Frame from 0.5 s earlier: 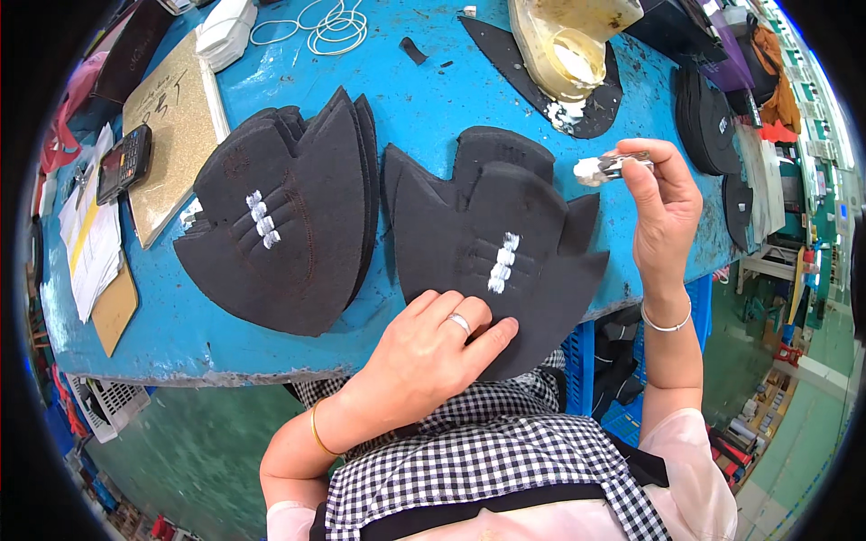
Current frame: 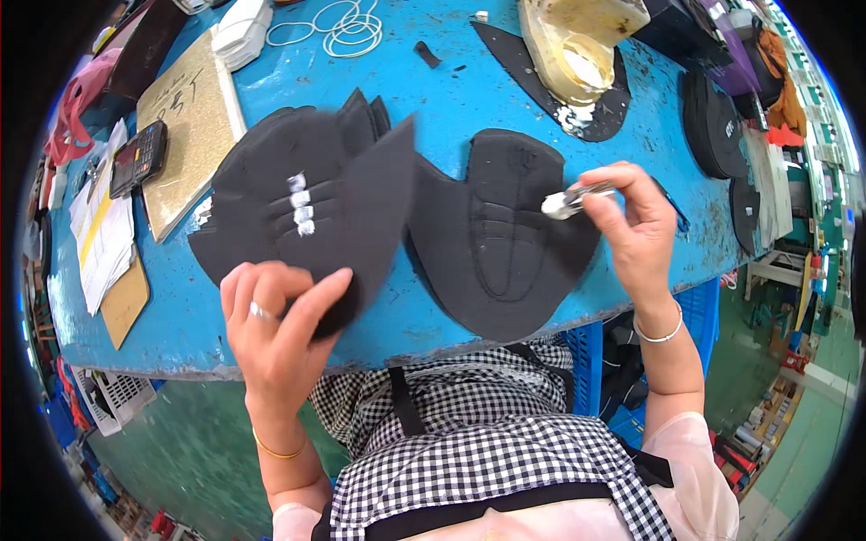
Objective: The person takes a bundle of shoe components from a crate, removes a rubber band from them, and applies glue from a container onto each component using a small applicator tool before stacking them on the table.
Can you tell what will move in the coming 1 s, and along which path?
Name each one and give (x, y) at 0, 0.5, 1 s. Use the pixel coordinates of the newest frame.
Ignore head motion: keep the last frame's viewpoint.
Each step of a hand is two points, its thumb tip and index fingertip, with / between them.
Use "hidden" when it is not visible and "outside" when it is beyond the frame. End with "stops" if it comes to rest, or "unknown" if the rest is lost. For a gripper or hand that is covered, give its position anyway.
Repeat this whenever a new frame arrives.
metal clip glue applicator with white tip: (574, 199) (537, 184) (614, 91)
black fabric shoe upper: (509, 235) (509, 235) (519, 254)
left hand: (354, 325)/(350, 288) (504, 355)/(514, 321) (506, 369)/(534, 349)
right hand: (580, 199)/(581, 183) (526, 201)/(541, 180) (619, 90)/(620, 81)

